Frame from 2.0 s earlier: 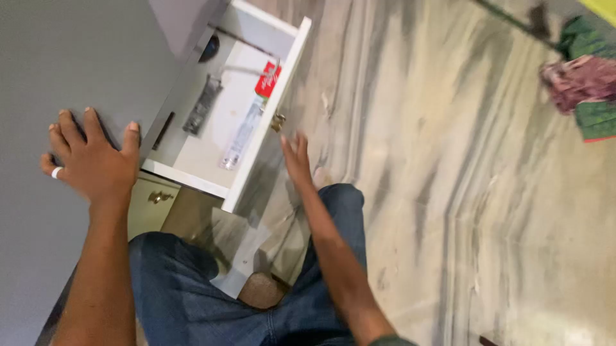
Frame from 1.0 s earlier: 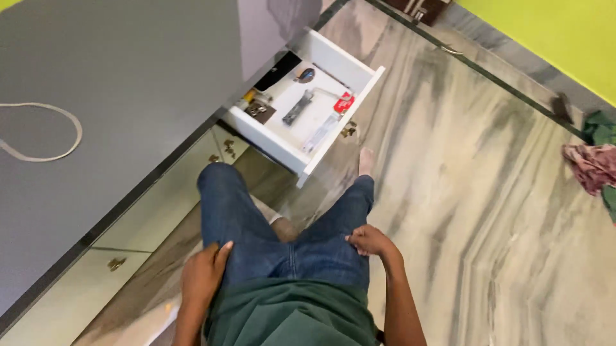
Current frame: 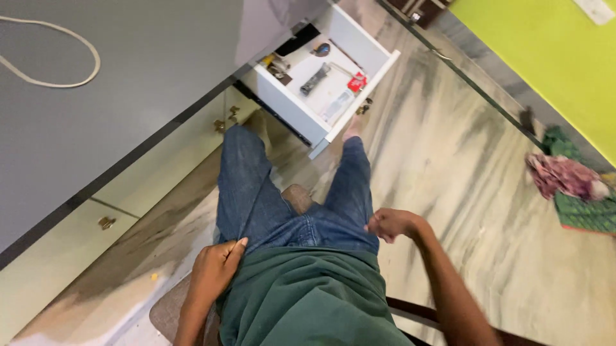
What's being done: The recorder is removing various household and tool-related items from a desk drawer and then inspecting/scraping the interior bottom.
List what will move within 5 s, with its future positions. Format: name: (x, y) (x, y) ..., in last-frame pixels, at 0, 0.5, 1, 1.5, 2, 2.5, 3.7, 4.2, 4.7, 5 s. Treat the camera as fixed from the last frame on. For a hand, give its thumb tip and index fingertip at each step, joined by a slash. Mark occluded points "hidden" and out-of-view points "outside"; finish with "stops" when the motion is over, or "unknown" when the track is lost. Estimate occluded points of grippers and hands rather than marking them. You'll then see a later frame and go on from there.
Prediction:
white desk drawer: (318, 79) (312, 69) (325, 86) (331, 91) (329, 97) (327, 107) (325, 95) (312, 77) (315, 86) (315, 85)
left hand: (245, 242)/(233, 258) (255, 234)/(246, 254) (267, 233)/(268, 249) (266, 239)/(267, 268) (261, 246)/(263, 279) (267, 244)/(267, 280) (267, 232)/(269, 266) (227, 103)/(225, 110) (220, 94)/(229, 105) (211, 96)/(222, 108)
right hand: (365, 227)/(379, 231) (327, 113)/(331, 126) (351, 136)/(354, 136) (360, 144)/(360, 143) (355, 148)/(361, 143) (357, 159)/(360, 154) (338, 146)/(348, 137) (334, 135)/(341, 125) (324, 152)/(341, 138) (316, 148)/(338, 136)

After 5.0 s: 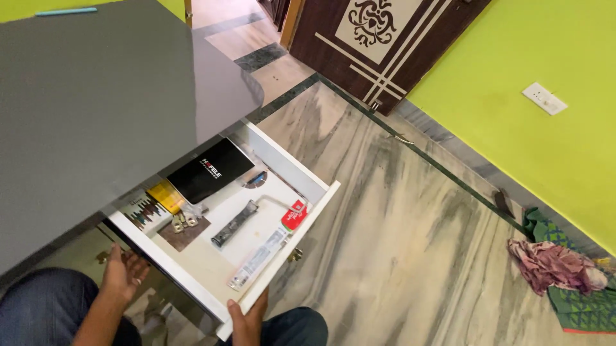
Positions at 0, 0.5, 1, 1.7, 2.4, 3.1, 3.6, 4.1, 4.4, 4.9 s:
white desk drawer: (229, 226) (223, 225) (201, 219) (238, 281) stops
paint roller frame with grey handle: (248, 210) (248, 210) (248, 210) (278, 268) (276, 268) (215, 269) (208, 274) (209, 259) (213, 270) (132, 282)
left hand: (113, 244)/(135, 250) (130, 235)/(144, 241) (75, 252)/(85, 239) (124, 279)/(108, 254) (124, 257)/(110, 233) (128, 256)/(117, 231) (126, 258)/(112, 236) (120, 254)/(103, 231) (121, 270)/(103, 245) (164, 292)/(168, 277)
right hand: (231, 303)/(264, 278) (232, 294)/(261, 274) (247, 274)/(274, 255) (260, 285)/(283, 276) (256, 301)/(267, 293) (218, 306)/(225, 302) (212, 306)/(220, 306) (211, 292)/(223, 290) (216, 299)/(227, 301) (146, 330)/(162, 297)

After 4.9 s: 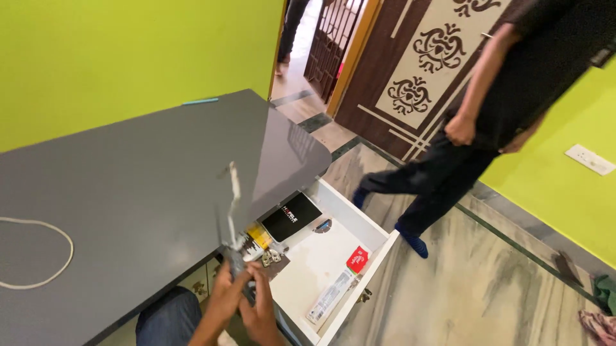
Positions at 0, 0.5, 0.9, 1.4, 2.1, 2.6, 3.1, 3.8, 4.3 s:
paint roller frame with grey handle: (234, 252) (152, 196) (149, 186) (188, 216) stops
long red and white packet: (337, 287) (337, 287) (337, 287) (337, 287) (335, 230) (177, 186) stops
black Hafele booklet in plastic sleeve: (291, 216) (291, 216) (291, 216) (291, 216) (291, 216) (291, 216) (291, 216) (334, 263) (210, 222)
left hand: (249, 269)/(249, 260) (161, 216)/(147, 207) (156, 204)/(132, 196) (152, 236)/(150, 241) (176, 237)/(174, 241) (174, 233)/(174, 239) (169, 238)/(168, 248) (172, 235)/(168, 250) (117, 266)/(127, 273)
right hand: (241, 293)/(250, 269) (274, 303)/(279, 295) (270, 285)/(275, 276) (326, 290)/(347, 277) (328, 252)/(334, 237) (225, 230)/(235, 215) (311, 247)/(310, 252) (339, 279)/(341, 277) (235, 240)/(235, 229)

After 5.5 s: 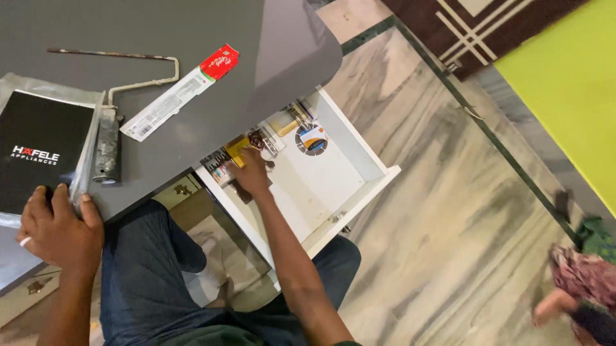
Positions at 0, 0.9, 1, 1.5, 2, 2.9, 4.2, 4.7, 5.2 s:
black Hafele booklet in plastic sleeve: (40, 154) outside stops
yellow box: (239, 150) (262, 182) (260, 187) (264, 192) (264, 191) outside outside stops
white box with colourful stripe print: (218, 165) (239, 199) (236, 204) outside stops
metal cabinet hinge: (269, 140) (269, 140) (269, 140) (269, 140) (269, 140) (269, 140) (269, 140) (269, 140) (251, 141)
left hand: (81, 212)/(65, 203) (64, 209)/(50, 198) (67, 207)/(54, 197) (89, 207)/(73, 197) (82, 201)/(66, 192) (73, 228)/(38, 216) (81, 229)/(63, 220) (73, 214)/(61, 205) (74, 204)/(59, 198)
right hand: (228, 163)/(241, 149) (240, 219)/(255, 190) (242, 224)/(255, 196) (261, 188)/(281, 190) (264, 188)/(273, 187) (161, 183)/(170, 170) (93, 175)/(102, 164) (268, 175)/(276, 173) (256, 155)/(263, 148)

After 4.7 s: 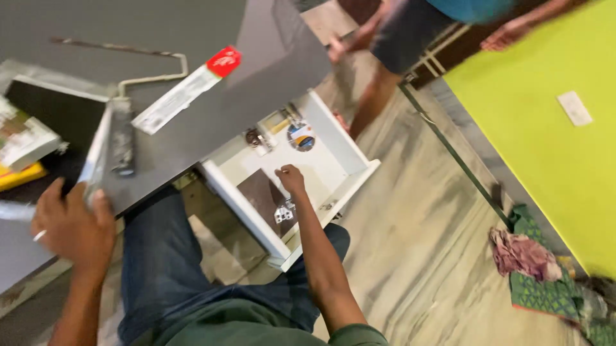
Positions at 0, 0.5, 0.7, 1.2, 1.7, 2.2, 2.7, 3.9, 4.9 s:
metal cabinet hinge: (263, 138) (267, 138) (265, 142) (255, 154) (3, 116) (98, 87) stops
white switch plate frame: (264, 144) (264, 144) (264, 144) (264, 144) (264, 144) (264, 144) (264, 144) (256, 144) (191, 98)
left hand: (96, 207)/(81, 197) (96, 196)/(80, 190) (92, 191)/(77, 187) (114, 181)/(97, 176) (126, 192)/(102, 180) (117, 197)/(97, 188) (99, 193)/(83, 190) (100, 183)/(84, 179) (99, 188)/(81, 178)
right hand: (275, 171)/(282, 169) (267, 151)/(273, 144) (272, 157)/(276, 157) (271, 161)/(269, 164) (54, 149)/(66, 133) (112, 159)/(115, 138) (259, 167)/(262, 166) (253, 159)/(263, 147) (195, 128)/(209, 113)

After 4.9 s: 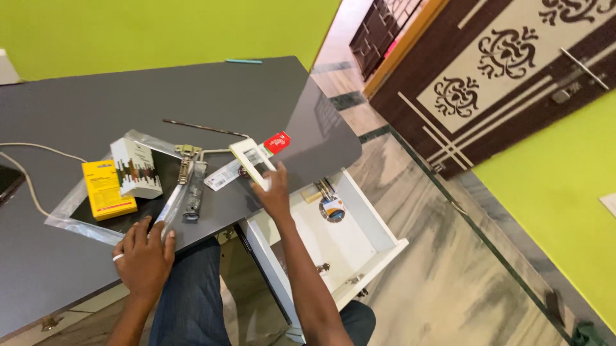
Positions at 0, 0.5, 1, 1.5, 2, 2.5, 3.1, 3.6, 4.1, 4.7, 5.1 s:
cream switch plate with metal hinge: (317, 190) (317, 190) (348, 198) (315, 226) (304, 239) (324, 216) (290, 128) stops
blue cutting disc: (332, 210) (332, 210) (332, 210) (332, 210) (332, 210) (332, 210) (332, 210) (347, 187) (306, 209) (302, 212) (298, 204)
small white and orange card: (332, 205) (332, 205) (332, 205) (332, 205) (332, 205) (332, 205) (332, 205) (357, 184) (315, 212) (301, 198) (233, 122)
left hand: (170, 233)/(158, 223) (160, 229)/(150, 224) (150, 239)/(144, 231) (159, 229)/(152, 221) (165, 235)/(154, 228) (165, 239)/(154, 230) (164, 224)/(153, 217) unknown
right hand: (252, 186)/(265, 174) (321, 212)/(325, 208) (313, 216)/(319, 198) (313, 233)/(323, 219) (312, 244)/(319, 237) (326, 224)/(327, 225) (325, 164)/(337, 159) (345, 187)/(366, 185) (307, 215)/(327, 215) (310, 184)/(305, 178) (314, 174)/(311, 172)

